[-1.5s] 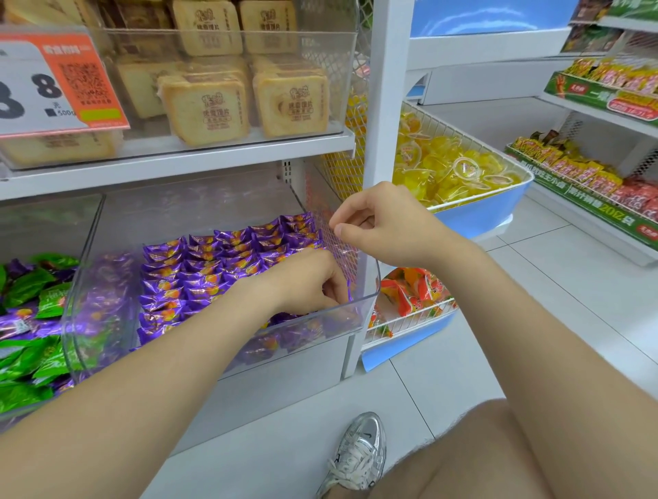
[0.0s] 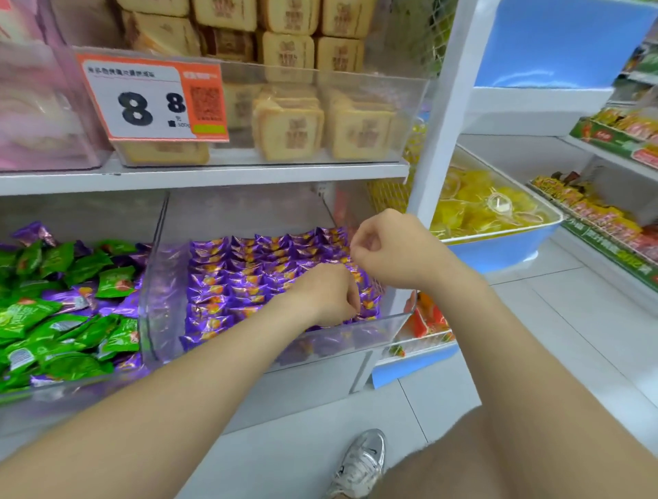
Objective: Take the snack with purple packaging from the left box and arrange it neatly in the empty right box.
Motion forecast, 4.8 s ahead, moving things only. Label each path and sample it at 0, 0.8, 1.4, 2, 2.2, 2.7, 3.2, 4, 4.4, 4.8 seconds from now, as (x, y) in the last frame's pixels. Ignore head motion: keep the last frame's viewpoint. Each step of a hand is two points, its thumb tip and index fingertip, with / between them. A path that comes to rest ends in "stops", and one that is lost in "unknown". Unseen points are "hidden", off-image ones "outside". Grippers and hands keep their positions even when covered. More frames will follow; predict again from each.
purple snack packet: hidden hidden hidden hidden hidden hidden hidden (85, 289) (62, 282) (68, 265)
purple snack packet: hidden hidden hidden hidden hidden hidden hidden hidden (37, 301) (40, 284)
bunch of green snack packets: (72, 324) (72, 324) (72, 324) (72, 324) (72, 324) (70, 342) (38, 303) outside outside outside
left hand: (344, 307)/(352, 316) (358, 303)/(360, 306) (351, 291)/(370, 299) (86, 283)/(88, 294) (13, 334)/(26, 300) (115, 355)/(88, 326) (15, 285)/outside (25, 319)/(26, 284) (40, 371)/outside (53, 340)/(26, 326)
right hand: (359, 246)/(355, 258) (368, 237)/(363, 247) (367, 240)/(361, 249) (149, 298)/(142, 305) (94, 299)/(71, 293) (115, 305)/(107, 296) (131, 285)/(91, 269) (85, 301)/(81, 290) (56, 288)/(41, 286) (64, 281)/(57, 255)

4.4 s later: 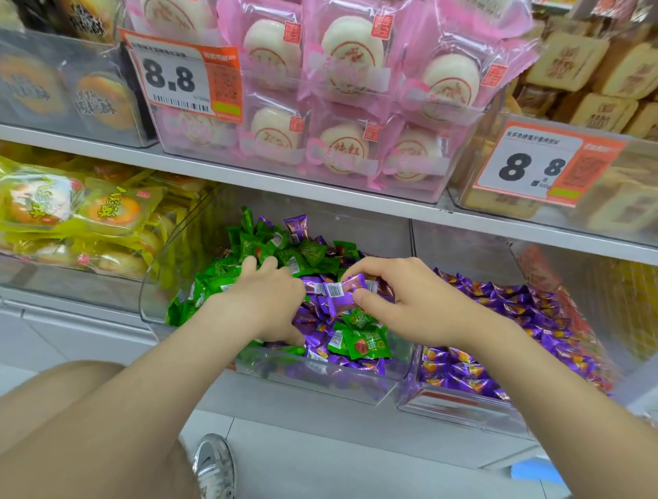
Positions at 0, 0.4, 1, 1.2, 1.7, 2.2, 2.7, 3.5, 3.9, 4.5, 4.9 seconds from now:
purple snack packet: (370, 287) (397, 280) (453, 283) (475, 294) (439, 264) (422, 260) (424, 264) (424, 264) (424, 264) (424, 264) hidden
purple snack packet: (340, 293) (359, 285) (414, 284) (415, 273) (417, 266) (395, 258) (402, 254) (444, 274) (446, 269) (421, 273) hidden
purple snack packet: hidden hidden (381, 274) (381, 269) (385, 262) (365, 255) (370, 253) (409, 253) (395, 264) (392, 264) (415, 260)
left hand: (304, 342)/(279, 317) (322, 322)/(310, 305) (411, 277)/(401, 281) (407, 269)/(404, 271) (406, 256)/(405, 254) (384, 250)/(388, 247) (392, 244)/(395, 240) (446, 267)/(445, 267) (391, 273)/(399, 230) (398, 279)/(390, 245) (426, 273)/(431, 242)
right hand: (358, 288)/(343, 282) (377, 288)/(376, 265) (434, 299)/(441, 272) (463, 312)/(465, 295) (445, 253)/(438, 267) (433, 260)/(427, 254) (449, 253)/(439, 247) (452, 284)/(444, 272) (450, 270)/(447, 265) (428, 266)/(420, 262) (441, 253)/(431, 247)

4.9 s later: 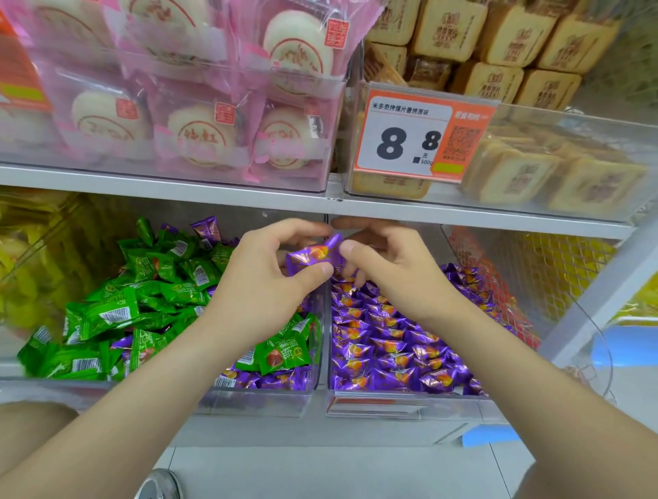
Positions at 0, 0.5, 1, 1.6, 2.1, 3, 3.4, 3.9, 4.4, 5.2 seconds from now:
purple snack packet: (315, 256) (352, 262) (347, 255) stops
purple snack packet: hidden hidden hidden hidden hidden hidden hidden (222, 316) (238, 304) (269, 280)
left hand: (329, 268)/(330, 234) (348, 280)/(331, 242) (317, 277)/(324, 278) (293, 286)/(293, 298) (257, 308)/(248, 288) (273, 367)/(253, 344) (208, 377)/(230, 317) (213, 327)/(247, 310) (244, 396)/(284, 333) (251, 303)/(254, 283)
right hand: (345, 245)/(336, 239) (367, 257)/(368, 254) (360, 266)/(356, 263) (375, 263)/(363, 253) (320, 290)/(305, 289) (284, 306)/(274, 309) (288, 304)/(276, 307) (285, 305)/(273, 308) (291, 306)/(281, 309) (276, 288)/(276, 272)

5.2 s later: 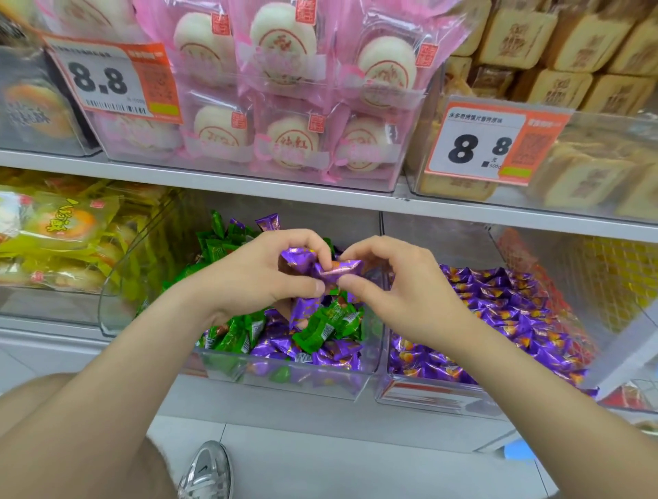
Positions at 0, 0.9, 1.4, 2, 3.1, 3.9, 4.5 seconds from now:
purple snack packet: (337, 271) (428, 267) (402, 276) (401, 279) (399, 282) hidden hidden
purple snack packet: (299, 261) (343, 269) (352, 272) (353, 276) (356, 262) (386, 277) (409, 278)
left hand: (321, 290)/(325, 272) (347, 261)/(360, 247) (357, 264)/(369, 253) (357, 267)/(370, 252) (371, 262)/(374, 254) (400, 301)/(395, 267) (383, 264)/(384, 244)
right hand: (343, 278)/(343, 263) (435, 274)/(435, 259) (400, 284)/(396, 271) (412, 285)/(395, 269) (409, 283)/(404, 277) (409, 268)/(400, 268) (429, 276)/(428, 269)

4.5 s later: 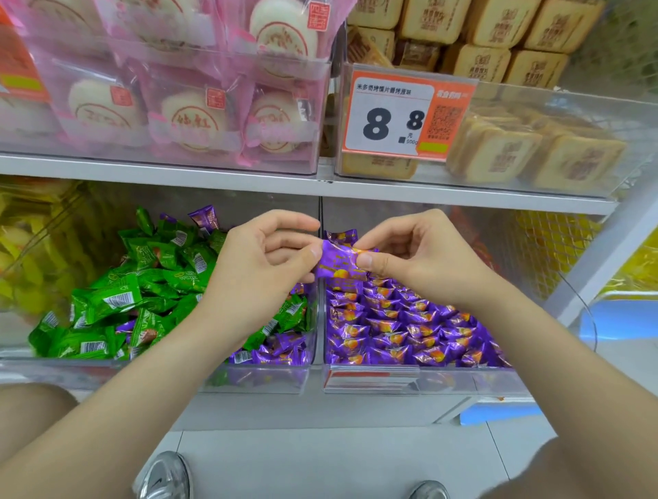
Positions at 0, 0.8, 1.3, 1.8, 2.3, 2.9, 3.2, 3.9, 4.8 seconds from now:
purple snack packet: (342, 263) (343, 284) (337, 285) hidden hidden hidden hidden hidden hidden
purple snack packet: hidden hidden hidden hidden hidden hidden (292, 283) (344, 252) (350, 289)
purple snack packet: hidden hidden hidden hidden hidden hidden (242, 266) (271, 255) (283, 264)
left hand: (314, 252)/(314, 230) (304, 283)/(312, 284) (299, 316)/(290, 309) (295, 337)/(280, 326) (275, 362)/(299, 344) (281, 372)/(286, 336) (285, 301)/(288, 271) (309, 262)/(311, 252) (320, 274)/(311, 252)
right hand: (363, 260)/(362, 252) (350, 280)/(346, 276) (343, 269)/(337, 275) (331, 265)/(327, 269) (334, 271)/(330, 276) (339, 266)/(332, 270) (320, 294)/(279, 250) (333, 264)/(346, 248) (365, 291)/(357, 282)

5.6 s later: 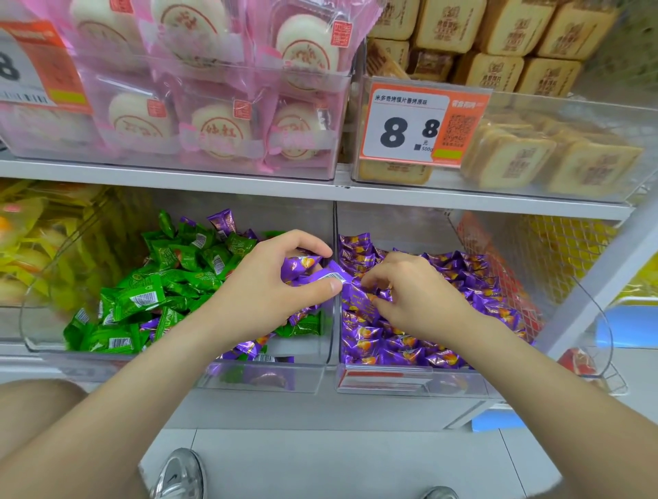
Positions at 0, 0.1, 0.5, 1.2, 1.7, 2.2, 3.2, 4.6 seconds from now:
purple snack packet: (328, 276) (328, 276) (345, 293) (387, 268) (365, 309) (360, 311) (361, 318) (361, 318)
purple snack packet: (300, 268) (300, 267) (311, 263) (300, 260) (296, 267) (312, 263) (303, 279) (370, 341)
left hand: (341, 281)/(330, 256) (340, 282)/(331, 258) (352, 307)/(345, 252) (335, 263)/(330, 251) (321, 279)/(324, 262) (317, 265)/(326, 265) (298, 276)/(322, 251) (320, 284)/(325, 288)
right hand: (371, 300)/(361, 284) (370, 303)/(361, 288) (356, 274)/(349, 257) (386, 274)/(393, 267) (367, 309)/(367, 299) (367, 311)/(359, 297) (375, 325)/(370, 319) (381, 347)/(383, 335)

